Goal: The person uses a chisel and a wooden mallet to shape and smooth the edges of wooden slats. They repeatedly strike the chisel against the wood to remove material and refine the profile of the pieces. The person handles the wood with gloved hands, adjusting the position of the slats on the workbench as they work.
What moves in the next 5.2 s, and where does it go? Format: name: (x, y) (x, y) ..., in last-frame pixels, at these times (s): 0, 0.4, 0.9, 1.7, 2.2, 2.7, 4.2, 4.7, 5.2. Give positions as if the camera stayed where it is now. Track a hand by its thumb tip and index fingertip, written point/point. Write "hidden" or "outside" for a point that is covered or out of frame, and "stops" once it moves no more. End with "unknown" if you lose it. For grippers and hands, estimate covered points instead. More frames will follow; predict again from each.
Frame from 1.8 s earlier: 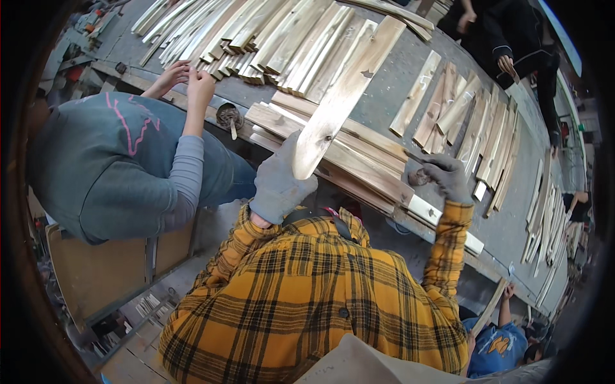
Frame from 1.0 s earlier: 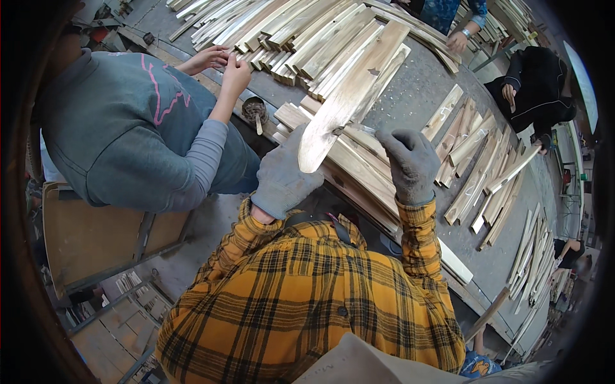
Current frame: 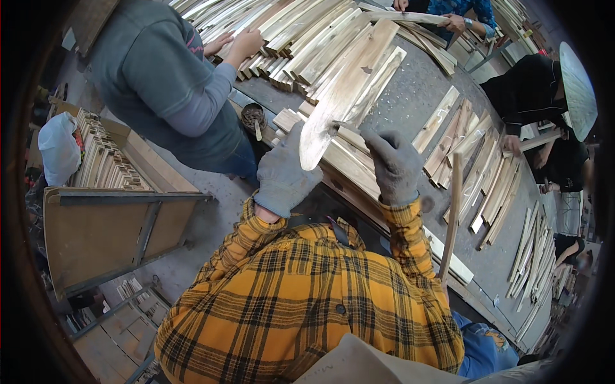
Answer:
small flat metal blade tool: (348, 127) (355, 125) (365, 128) (351, 151) (343, 160) (351, 157) hidden (461, 245) (440, 227)
curved wooden slat with dark edge knots: (350, 86) (359, 86) (374, 106) (376, 113) (379, 122) (376, 116) (373, 128) (434, 224) (416, 214)
left hand: (313, 164)/(302, 121) (328, 171)/(321, 131) (330, 169)/(335, 136) (326, 168)/(336, 148) (334, 175)/(338, 144) (334, 180)/(330, 140) (286, 112)/(317, 91) (391, 204)/(406, 186) (369, 189)/(373, 185)
right hand: (372, 148)/(366, 136) (370, 144)/(371, 133) (377, 151)/(379, 138) (368, 167)/(365, 155) (367, 175)/(362, 164) (370, 176)/(365, 163) (425, 164)/(427, 137) (463, 256)/(470, 240) (444, 244)/(449, 228)

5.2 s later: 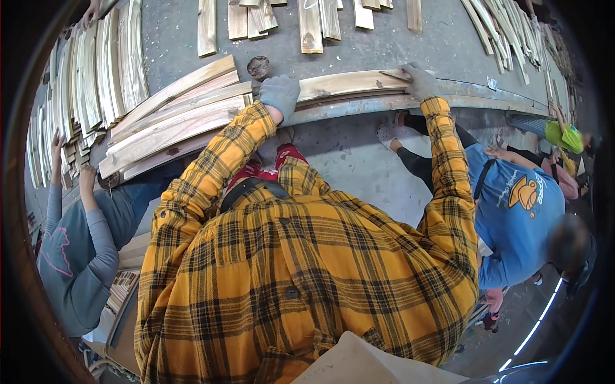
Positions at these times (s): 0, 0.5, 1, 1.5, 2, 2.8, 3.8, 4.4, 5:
small flat metal blade tool: (392, 75) (394, 41) (229, 25) (252, 8) outside hidden hidden hidden hidden
curved wooden slat with dark edge knots: (352, 83) (354, 89) (391, 98) stops
pale wooden slat with a chalk 5: (207, 27) (207, 27) (207, 27) outside outside (201, 8) outside stops
reddish knotted wooden slat: hidden outside outside outside outside outside outside outside (291, 2)
left hand: (286, 97)/(288, 89) (297, 106)/(298, 86) (263, 140)/(251, 101) (225, 54)/(237, 46) (226, 54)/(226, 45) (218, 64)/(222, 55) (251, 34)/(234, 27) (245, 40)/(227, 34) (230, 59)/(213, 46)
right hand: (410, 88)/(403, 70) (378, 55)/(377, 40) (229, 29)/outside (229, 40)/(255, 3) outside (394, 25)/(411, 17) outside outside outside

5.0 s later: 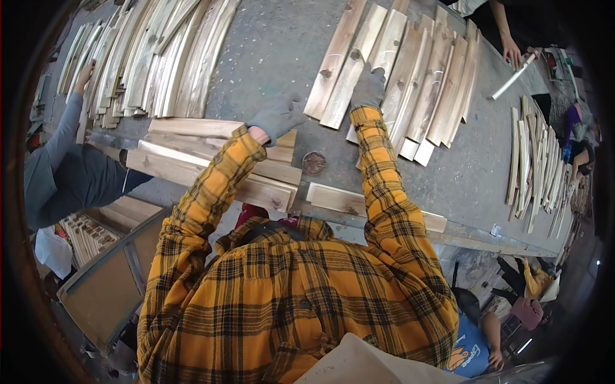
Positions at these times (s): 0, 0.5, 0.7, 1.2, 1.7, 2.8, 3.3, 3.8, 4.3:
small flat metal blade tool: hidden (398, 103) (395, 123) (389, 178) (380, 155) (340, 117) (341, 117) (330, 121) (322, 143)
pale curved slat with a knot at its tip: (194, 175) (194, 175) (194, 175) (278, 160) (264, 147) (272, 174) (273, 175) (275, 167) (300, 112)
left hand: (306, 117)/(296, 99) (134, 145)/(123, 140) (198, 148)/(186, 130) (260, 165)/(276, 141) (248, 149)/(259, 152) (258, 161)/(273, 178) (259, 168)/(272, 182) (262, 155)/(278, 168) (294, 72)/(317, 84)
right hand: (368, 77)/(370, 66) (401, 120)/(397, 107) (401, 139)/(400, 129) (390, 191)/(391, 187) (385, 169)/(383, 164) (349, 135)/(350, 123) (353, 137)/(348, 125) (345, 136)/(343, 124) (336, 157)/(334, 143)

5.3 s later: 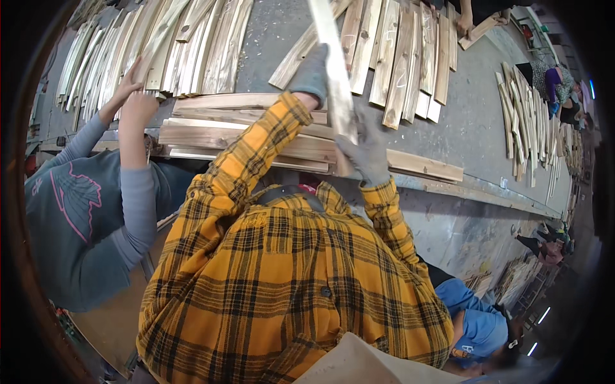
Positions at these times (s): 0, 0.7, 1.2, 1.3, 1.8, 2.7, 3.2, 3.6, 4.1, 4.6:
small flat metal blade tool: hidden hidden hidden hidden hidden (372, 122) (360, 131) (357, 132) (354, 133) (295, 94)
pale curved slat with a knot at its tip: (335, 72) (436, 60) (430, 92) (430, 92) (430, 92) hidden hidden hidden hidden hidden
chalk-marked tan wooden slat: (300, 50) (311, 24) (358, 66) (374, 51) stops
reddish-brown curved wooden slat: (252, 139) (252, 139) (252, 139) (252, 139) (245, 137) (315, 83) (297, 126) (298, 126) (290, 120) (263, 126)
left hand: (321, 43)/(338, 48) (289, 74)/(278, 63) (357, 60)/(349, 51) (358, 45)/(346, 35) (296, 175)/(294, 166) (326, 107)/(300, 73) (298, 125)/(303, 115) (293, 133)/(299, 123) (278, 127)/(297, 127) (248, 123)/(291, 127)
right hand: (337, 137)/(359, 105) (422, 108)/(450, 99) (438, 117)/(454, 114) (409, 129)/(420, 120) (334, 164)/(330, 135) (368, 139)/(368, 126) (370, 134)/(366, 128) (363, 127)/(363, 125) (364, 136)/(362, 134) (313, 103)/(310, 95)

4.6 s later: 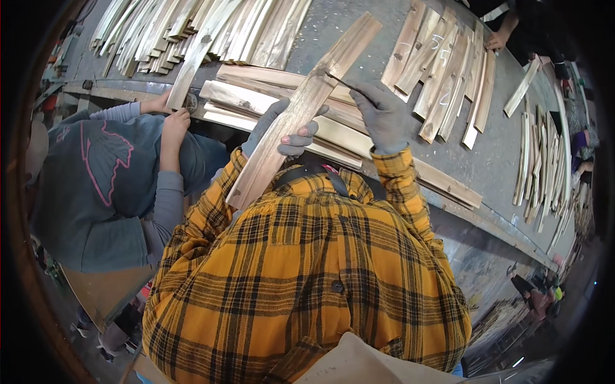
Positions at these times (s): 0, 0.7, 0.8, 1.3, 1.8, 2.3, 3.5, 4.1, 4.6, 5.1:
small flat metal blade tool: (338, 80) (322, 72) (319, 75) (334, 66) (326, 44) (305, 71) (336, 117) hidden hidden hidden
reddish-brown curved wooden slat: (303, 106) (296, 110) (297, 109) (283, 94) (272, 83) (270, 98) (306, 44) (410, 85) (444, 171) (444, 171)
cream curved wooden slat: (322, 127) (322, 127) (322, 127) (322, 127) (322, 127) (322, 127) (322, 127) (322, 127) (322, 127) (306, 102)
left hand: (286, 99)/(328, 111) (281, 103)/(326, 112) (282, 102)/(326, 111) (287, 67)/(321, 83) (269, 76)/(321, 82) (259, 104)/(312, 108) (334, 82)/(314, 63) (348, 107)/(346, 94) (299, 142)/(301, 138) (301, 135)/(308, 133)
right hand: (355, 93)/(353, 84) (341, 88)/(334, 76) (338, 90)/(332, 79) (347, 79)/(344, 70) (344, 58)/(341, 45) (319, 74)/(322, 79) (317, 134)/(327, 104) (403, 133)/(411, 117) (403, 107)/(409, 94) (359, 153)/(365, 130)

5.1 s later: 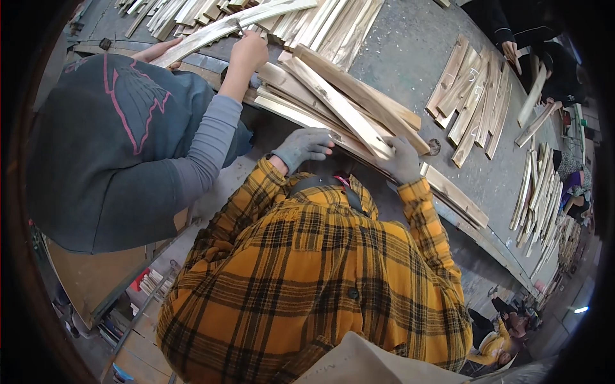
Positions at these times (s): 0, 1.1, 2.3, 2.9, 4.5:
small flat metal blade tool: hidden (343, 76) (342, 92) (344, 85) (362, 79)
cream curved wooden slat: (338, 104) (313, 130) (322, 131) (312, 133) (351, 79)
left hand: (323, 134)/(329, 133) (319, 126)/(329, 121) (321, 135)/(330, 126) (314, 132)/(322, 125) (323, 132)/(307, 86)
right hand: (376, 160)/(386, 139) (365, 95)/(355, 81) (363, 111)/(353, 96) (362, 106)/(357, 92) (381, 104)/(372, 87)

